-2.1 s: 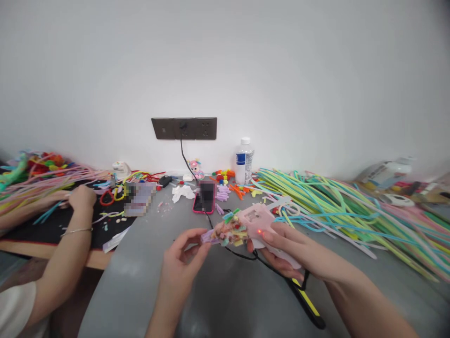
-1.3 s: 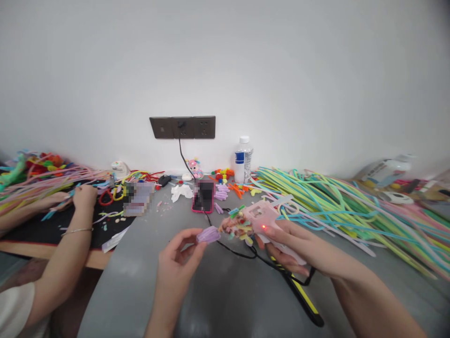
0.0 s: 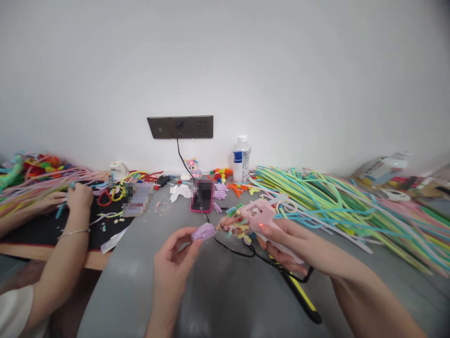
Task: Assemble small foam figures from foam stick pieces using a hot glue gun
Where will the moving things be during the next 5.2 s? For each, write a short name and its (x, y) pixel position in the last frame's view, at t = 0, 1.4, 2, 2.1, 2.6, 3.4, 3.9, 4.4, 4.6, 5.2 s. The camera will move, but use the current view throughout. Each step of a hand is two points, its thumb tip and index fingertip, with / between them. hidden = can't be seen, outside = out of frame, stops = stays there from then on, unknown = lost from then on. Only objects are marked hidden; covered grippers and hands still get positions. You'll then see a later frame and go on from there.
pink hot glue gun: (257, 220) (164, 230) stops
purple foam stick bundle: (203, 232) (208, 233) (216, 233) (217, 234) (224, 238) (227, 241) (231, 250) stops
small purple foam piece: hidden (218, 191) (239, 209) (241, 211) (230, 233) (227, 235) hidden hidden hidden hidden
left hand: (199, 238)/(196, 232) (205, 237)/(201, 232) (213, 237)/(209, 231) (213, 238)/(210, 232) (223, 243)/(219, 234) (221, 245)/(219, 237) (221, 253)/(225, 246) (227, 266)/(217, 231) (228, 259)/(223, 241) (229, 250)/(227, 242)
right hand: (256, 223)/(264, 250) (221, 197)/(218, 198) (239, 208)/(240, 209) (241, 210)/(243, 211) (231, 233)/(235, 236) (230, 240)/(228, 221) (231, 257)/(226, 238) (232, 255)/(231, 243) (232, 256)/(230, 247) (229, 252)/(231, 247)

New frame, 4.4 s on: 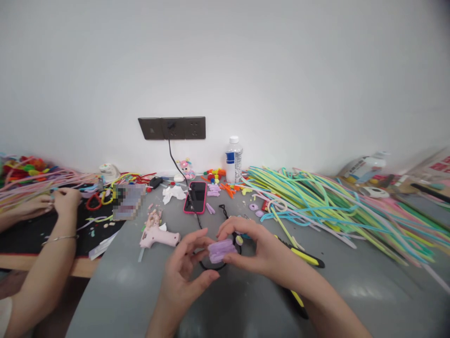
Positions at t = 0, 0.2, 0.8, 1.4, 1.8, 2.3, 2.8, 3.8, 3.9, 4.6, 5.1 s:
purple foam stick bundle: (221, 252) (221, 252) (221, 249) (224, 254) (228, 256) (227, 266) (229, 275) (217, 251) (218, 250) (232, 239) (236, 241)
left hand: (217, 268)/(207, 233) (218, 261)/(213, 242) (219, 252)/(217, 244) (218, 252)/(216, 237) (211, 254)/(216, 239) (222, 271)/(224, 248) (226, 280)/(225, 263) (214, 248)/(208, 233) (212, 249)/(206, 231) (189, 246)/(186, 248) (194, 243)/(196, 265)
right hand: (222, 257)/(221, 244) (222, 257)/(221, 248) (219, 254)/(221, 248) (226, 258)/(228, 254) (230, 256)/(229, 254) (230, 264)/(220, 263) (231, 270)/(226, 270) (213, 265)/(219, 257) (217, 259)/(219, 256) (231, 246)/(235, 242) (236, 247)/(237, 242)

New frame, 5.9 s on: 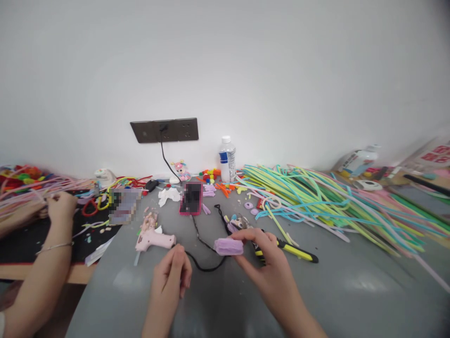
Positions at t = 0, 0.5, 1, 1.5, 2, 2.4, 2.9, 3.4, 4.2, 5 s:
purple foam stick bundle: (229, 247) (229, 249) (229, 252) (226, 256) (219, 261) (207, 249) (216, 248) (218, 251) (224, 243) (217, 255)
left hand: (185, 246)/(188, 276) (199, 252)/(201, 257) (191, 248)/(192, 275) (198, 250)/(200, 235) (213, 256)/(213, 256) (201, 247)/(201, 247) (215, 248)/(213, 246) (213, 251)/(212, 249) (188, 245)/(186, 238) (216, 262)/(215, 247)
right hand: (236, 247)/(231, 241) (238, 249)/(236, 247) (238, 252)/(236, 249) (236, 256)/(233, 254) (234, 257)/(229, 239) (257, 226)/(264, 245) (221, 246)/(217, 240) (221, 250)/(216, 240) (228, 247)/(227, 240) (222, 264)/(219, 249)

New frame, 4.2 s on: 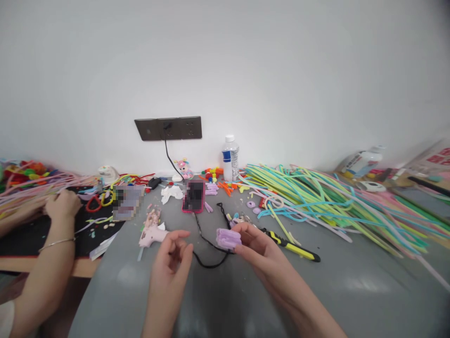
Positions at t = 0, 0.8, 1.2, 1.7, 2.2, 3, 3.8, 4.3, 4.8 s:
pink hot glue gun: (153, 232) (153, 232) (153, 232) (152, 222) (271, 207) (278, 226) (276, 225) (281, 222) (278, 221)
purple foam stick bundle: (228, 239) (221, 252) (185, 247) (140, 234) (209, 211) (231, 215) (228, 215) stops
left hand: (191, 241)/(189, 235) (220, 258)/(219, 243) (180, 252)/(179, 243) (135, 240)/(133, 235) (205, 215)/(205, 207) (227, 220)/(229, 213) (226, 220)/(227, 213) stops
right hand: (232, 243)/(231, 237) (226, 260)/(222, 246) (210, 232)/(206, 225) (157, 238)/(158, 229) (276, 205)/(259, 220) (274, 231)/(267, 252) (271, 229)/(261, 251) (276, 226)/(270, 248) (270, 226)/(268, 249)

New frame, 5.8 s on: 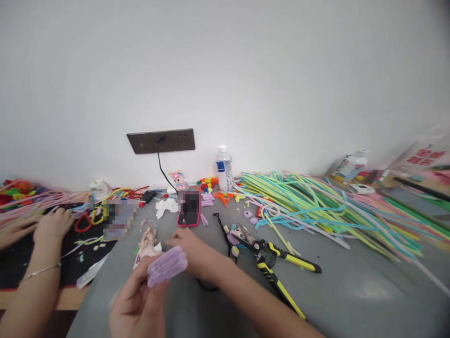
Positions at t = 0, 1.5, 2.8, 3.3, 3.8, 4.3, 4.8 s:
purple foam stick bundle: (167, 267) (221, 203) (227, 208) (227, 208) (227, 210) (225, 209) (208, 203)
small purple foam piece: hidden (232, 189) (228, 204) (229, 204) (228, 207) hidden hidden
left hand: (162, 271)/(155, 259) (221, 205)/(218, 203) (226, 211)/(225, 209) (228, 211)/(227, 209) (228, 212)/(228, 210) (222, 211)/(221, 208) (206, 205)/(202, 203)

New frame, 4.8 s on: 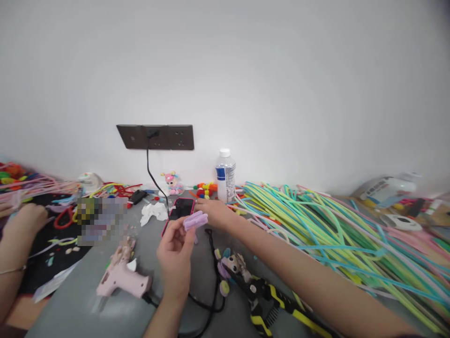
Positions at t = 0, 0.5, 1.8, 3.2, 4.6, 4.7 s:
pink hot glue gun: (122, 275) (122, 275) (122, 275) (122, 275) (189, 222) (231, 212)
purple foam stick bundle: (195, 222) (207, 225) (209, 227) (220, 235) (118, 270) (157, 245)
small purple foam piece: hidden (226, 211) (229, 210) (225, 216) (217, 243) (216, 245)
left hand: (193, 224)/(189, 220) (203, 227)/(202, 224) (204, 231)/(201, 224) (215, 238)/(213, 229) (114, 277)/(108, 269) (151, 251)/(148, 240)
right hand: (198, 218)/(194, 218) (222, 211)/(219, 214) (232, 209)/(226, 212) (229, 213)/(226, 214) (178, 229)/(183, 235) (223, 213)/(221, 223)

